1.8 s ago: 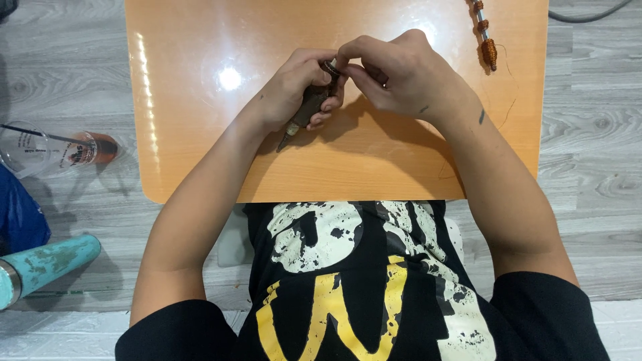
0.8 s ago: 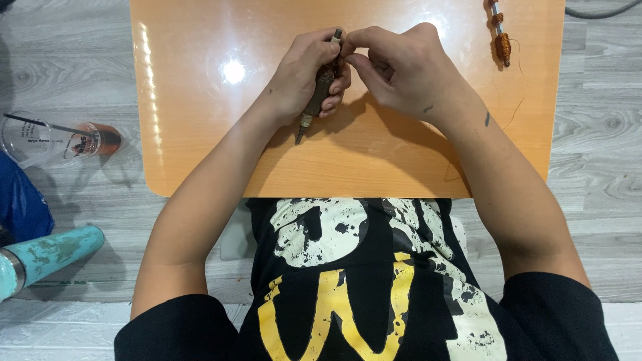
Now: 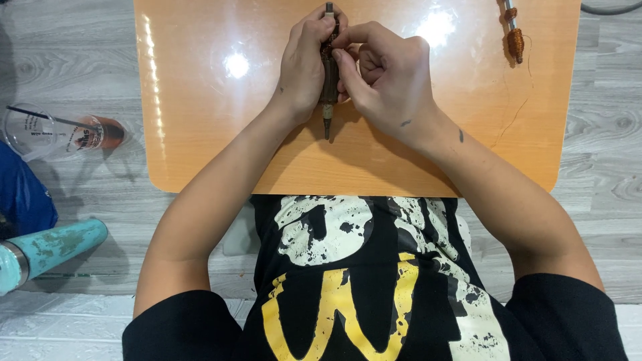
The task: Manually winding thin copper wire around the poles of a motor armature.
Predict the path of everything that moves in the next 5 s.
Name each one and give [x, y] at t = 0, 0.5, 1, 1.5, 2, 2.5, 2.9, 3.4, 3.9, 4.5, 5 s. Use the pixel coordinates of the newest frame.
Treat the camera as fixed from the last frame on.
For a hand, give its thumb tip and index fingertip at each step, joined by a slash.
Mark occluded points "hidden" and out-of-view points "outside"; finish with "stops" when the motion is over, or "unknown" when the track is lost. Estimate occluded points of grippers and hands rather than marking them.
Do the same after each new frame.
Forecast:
left hand: [327, 22]/[346, 41] [325, 14]/[347, 37] [321, 13]/[344, 33] [318, 15]/[343, 36] [332, 31]/[347, 52] [328, 34]/[340, 44] [322, 32]/[340, 40] [321, 23]/[347, 36] [321, 15]/[346, 35] [326, 46]/[343, 36] [327, 47]/[345, 36]
right hand: [336, 56]/[337, 46] [342, 59]/[335, 44] [342, 61]/[330, 41] [338, 59]/[331, 43] [342, 60]/[328, 46] [342, 65]/[329, 48] [339, 67]/[333, 50] [342, 63]/[335, 47] [341, 61]/[331, 44] [339, 69]/[333, 53] [343, 74]/[338, 57]

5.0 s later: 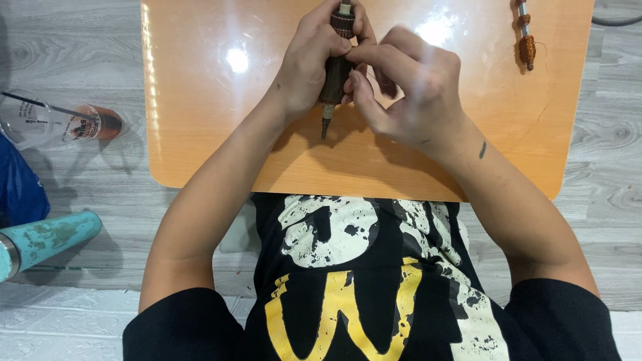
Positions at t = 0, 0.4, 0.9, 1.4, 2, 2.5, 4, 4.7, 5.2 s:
dark motor armature: [336, 73] [348, 74] [345, 74] [344, 72] [350, 75] [342, 83] [341, 92] [339, 88] [344, 97]
thin copper wire strand: hidden hidden hidden hidden hidden hidden [388, 37] [390, 30] [403, 23]
left hand: [340, 44]/[360, 33] [353, 60]/[374, 41] [348, 64]/[367, 39] [348, 63]/[365, 37] [352, 66]/[374, 44] [354, 60]/[371, 45] [359, 70]/[377, 62] [349, 67]/[376, 57] [355, 78]/[385, 74]
right hand: [355, 72]/[352, 54] [373, 68]/[368, 65] [371, 81]/[369, 79] [367, 81]/[365, 74] [373, 72]/[371, 66] [371, 55]/[375, 53] [409, 26]/[414, 27] [414, 19]/[415, 19] outside

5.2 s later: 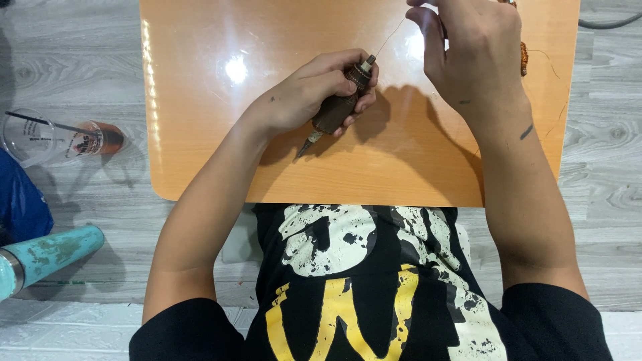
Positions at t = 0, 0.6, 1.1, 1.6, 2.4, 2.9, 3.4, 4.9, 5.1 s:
dark motor armature: [337, 107] [334, 96] [331, 91] [329, 86] [316, 41] [316, 41] [316, 41] [328, 29] [322, 29]
thin copper wire strand: [390, 36] [415, 7] hidden hidden hidden hidden hidden hidden hidden
left hand: [346, 90]/[375, 85] [352, 68]/[364, 75] [354, 67]/[365, 76] [348, 58]/[364, 63] outside unknown
right hand: [418, 3]/outside outside outside outside outside unknown

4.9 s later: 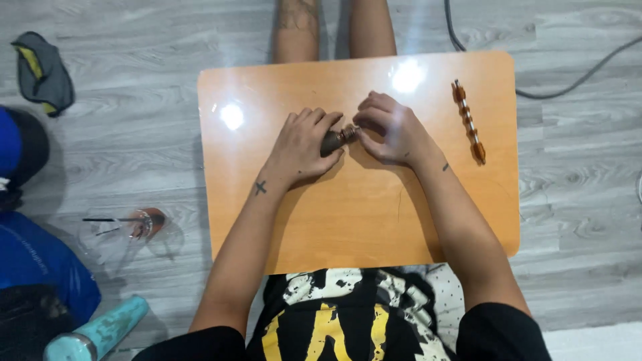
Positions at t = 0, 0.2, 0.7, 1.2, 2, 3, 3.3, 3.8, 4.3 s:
dark motor armature: [328, 143] [324, 142] [324, 124] [328, 120] [320, 121] [336, 129] [332, 134] [332, 129] [315, 117]
thin copper wire strand: hidden hidden hidden hidden [357, 116] hidden hidden [391, 119] hidden
left hand: [338, 154]/[340, 118] [338, 152]/[336, 122] [337, 131]/[326, 120] [344, 130]/[329, 119] [338, 130]/[319, 115] [351, 139]/[336, 133] [355, 141]/[337, 139] [348, 136]/[345, 122] [340, 128]/[329, 115]
right hand: [357, 134]/[357, 120] [356, 132]/[358, 124] [351, 133]/[351, 132] [375, 105]/[376, 105] [408, 97]/[406, 94] [409, 99]/[411, 93] [422, 98]/[421, 95] [456, 78]/[453, 73] [376, 113]/[376, 110]

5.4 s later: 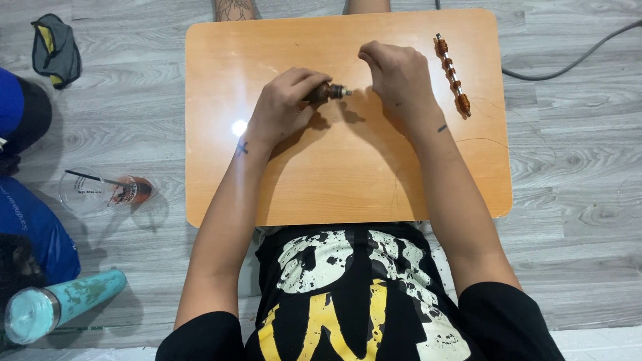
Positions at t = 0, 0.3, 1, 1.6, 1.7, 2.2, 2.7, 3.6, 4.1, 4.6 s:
dark motor armature: [313, 93] [278, 67] [282, 69] [306, 77] [306, 78] [302, 83] [261, 53] [255, 51] [262, 53] [268, 56]
thin copper wire strand: hidden [315, 87] [338, 56] hidden hidden hidden hidden [336, 29] [342, 24] [358, 29]
left hand: [321, 96]/[327, 77] [290, 73]/[287, 47] [298, 74]/[301, 53] [319, 90]/[320, 57] [318, 86]/[318, 57] [311, 90]/[314, 62] [277, 58]/[270, 34] [267, 49]/[252, 23] [270, 57]/[258, 39] [281, 58]/[280, 45]
right hand: [361, 57]/[359, 58] [345, 101]/[338, 105] [375, 52]/[370, 50] [338, 79]/[337, 79] [336, 79]/[332, 76] [338, 76]/[331, 70] [335, 95]/[328, 95] [412, 23]/[402, 27] [425, 12]/[413, 14] [458, 13]/[442, 13]

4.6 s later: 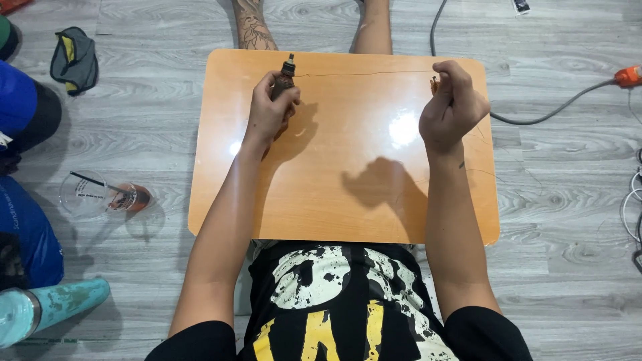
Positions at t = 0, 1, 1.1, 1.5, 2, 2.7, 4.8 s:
dark motor armature: [282, 88] [304, 110] [310, 112] [317, 116] [320, 127] [307, 122] [297, 114]
thin copper wire strand: [365, 73] [420, 92] [427, 95] [428, 152] [471, 157] hidden hidden
left hand: [294, 91]/[293, 80] [311, 115]/[313, 95] [315, 118]/[317, 98] [327, 123]/[322, 103] [330, 107]/[323, 115] [316, 98]/[316, 110] [314, 127]/[301, 107]
right hand: [449, 68]/[436, 66] [566, 60]/[547, 63] [575, 74]/[558, 77] [553, 191]/[540, 191] [638, 186]/[618, 174] [467, 159]/[461, 120] unknown

